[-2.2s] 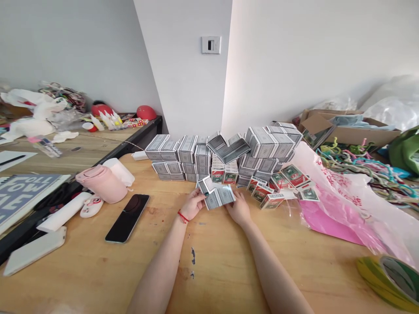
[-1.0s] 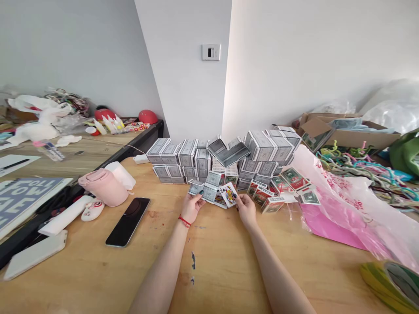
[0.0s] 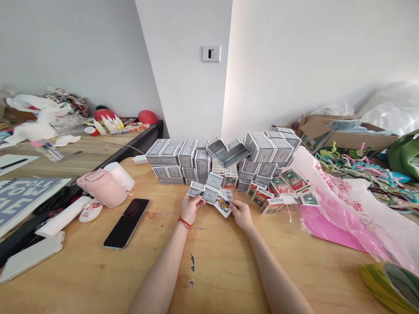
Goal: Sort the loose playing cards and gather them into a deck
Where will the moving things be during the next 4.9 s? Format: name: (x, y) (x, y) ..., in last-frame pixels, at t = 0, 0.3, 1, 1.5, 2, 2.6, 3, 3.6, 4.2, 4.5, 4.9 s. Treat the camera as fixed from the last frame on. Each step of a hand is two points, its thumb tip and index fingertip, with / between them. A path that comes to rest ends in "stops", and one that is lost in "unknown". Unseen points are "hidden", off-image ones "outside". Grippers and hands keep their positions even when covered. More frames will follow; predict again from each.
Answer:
interlocked folded gray-backed cards: (209, 191) (210, 192) (215, 195) (217, 198) (219, 197) (219, 199) stops
left hand: (203, 196)/(200, 193) (204, 197)/(200, 192) (207, 199)/(205, 195) (210, 202)/(210, 196) (212, 200)/(212, 196) (211, 203)/(208, 197) (212, 204)/(209, 198) (212, 204)/(207, 199) (215, 204)/(209, 200) stops

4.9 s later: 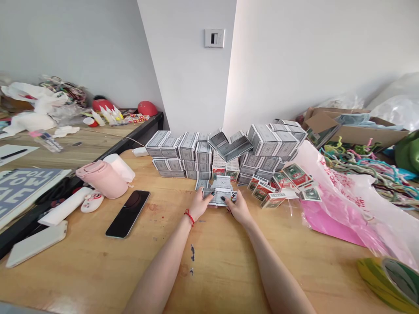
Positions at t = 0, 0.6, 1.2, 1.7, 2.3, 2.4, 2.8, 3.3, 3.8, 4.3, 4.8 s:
left hand: (216, 195)/(211, 192) (217, 198)/(209, 191) (214, 196)/(209, 191) (204, 191)/(203, 180) (214, 199)/(216, 194) (215, 199)/(216, 194) (212, 199)/(213, 194) (214, 199)/(214, 194) (214, 200)/(216, 197) (214, 200)/(215, 196) (211, 200)/(212, 196)
right hand: (225, 198)/(229, 195) (229, 194)/(229, 197) (234, 191)/(229, 196) (232, 195)/(233, 182) (233, 193)/(234, 194) (233, 192)/(235, 195) (234, 192)/(237, 196) (230, 194)/(229, 193) (231, 193)/(229, 193) (232, 193)/(234, 197) (234, 192)/(235, 194)

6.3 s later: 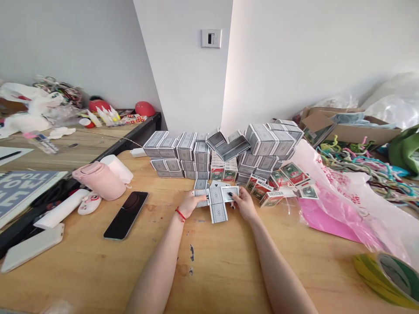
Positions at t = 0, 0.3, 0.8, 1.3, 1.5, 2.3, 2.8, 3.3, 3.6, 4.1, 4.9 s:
interlocked folded gray-backed cards: (217, 200) (218, 200) (219, 201) (220, 201) (220, 200) (219, 202) (220, 201) (225, 200) stops
left hand: (208, 198)/(210, 194) (209, 199)/(209, 196) (212, 199)/(212, 196) (211, 197)/(211, 193) (211, 193)/(209, 194) (209, 191)/(211, 194) (211, 193)/(214, 190) (219, 206)/(218, 190) stops
right hand: (232, 193)/(235, 193) (230, 195)/(232, 195) (229, 194)/(231, 197) (226, 196)/(230, 194) (226, 195)/(229, 190) (225, 197)/(226, 192) (226, 196)/(227, 191) (231, 193)/(233, 191) (228, 196)/(231, 192) (229, 197)/(231, 192) (231, 198)/(233, 196)

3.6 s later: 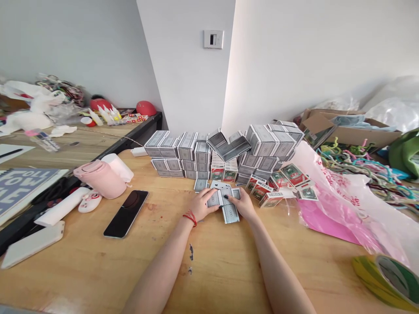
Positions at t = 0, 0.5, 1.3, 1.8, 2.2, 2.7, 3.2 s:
right hand: (228, 196)/(231, 192) (229, 197)/(231, 192) (231, 198)/(233, 196) (230, 198)/(230, 195) (236, 192)/(234, 195) (236, 193)/(237, 199) (235, 191)/(235, 197)

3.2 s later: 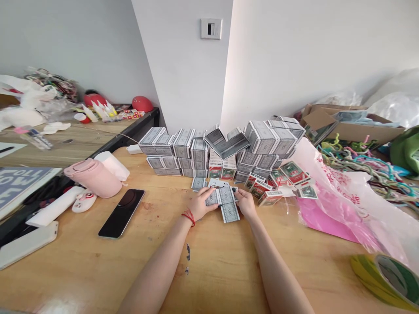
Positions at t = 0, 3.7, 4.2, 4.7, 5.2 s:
interlocked folded gray-backed cards: (224, 199) (205, 210) (205, 210) (216, 187) (209, 186)
right hand: (234, 191)/(233, 195) (216, 199)/(211, 205) (216, 200)/(214, 207) (229, 190)/(223, 195) (218, 196)/(218, 203)

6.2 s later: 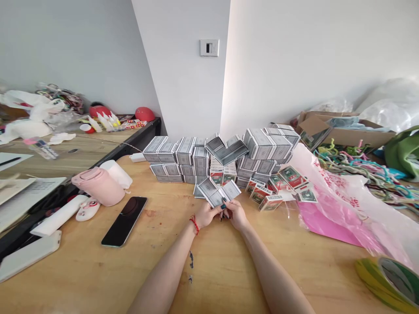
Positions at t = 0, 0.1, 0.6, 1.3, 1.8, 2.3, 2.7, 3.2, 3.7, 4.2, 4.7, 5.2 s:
interlocked folded gray-backed cards: (218, 193) (218, 193) (201, 186) (208, 188) (209, 189) (210, 191) (206, 187) (204, 186) stops
red and yellow face card: hidden hidden (221, 196) (228, 195) (229, 195) (231, 188) (235, 187) (232, 189) (230, 190) (229, 193) stops
left hand: (226, 209)/(224, 214) (225, 208)/(224, 214) (212, 197)/(214, 199) (205, 197)/(205, 194) (205, 197)/(201, 192) (207, 195)/(205, 191) (208, 195)/(203, 190) (206, 194)/(202, 189) (205, 193)/(202, 189) (202, 193)/(199, 188) (204, 195)/(204, 192) (203, 196)/(204, 192)
right hand: (224, 201)/(226, 212) (225, 201)/(225, 212) (224, 202)/(224, 194) (230, 203)/(231, 191) (229, 201)/(232, 191) (233, 196)/(235, 194) (238, 194)/(236, 195) (236, 193)/(236, 199) (234, 194)/(235, 200) (231, 196)/(234, 201) stops

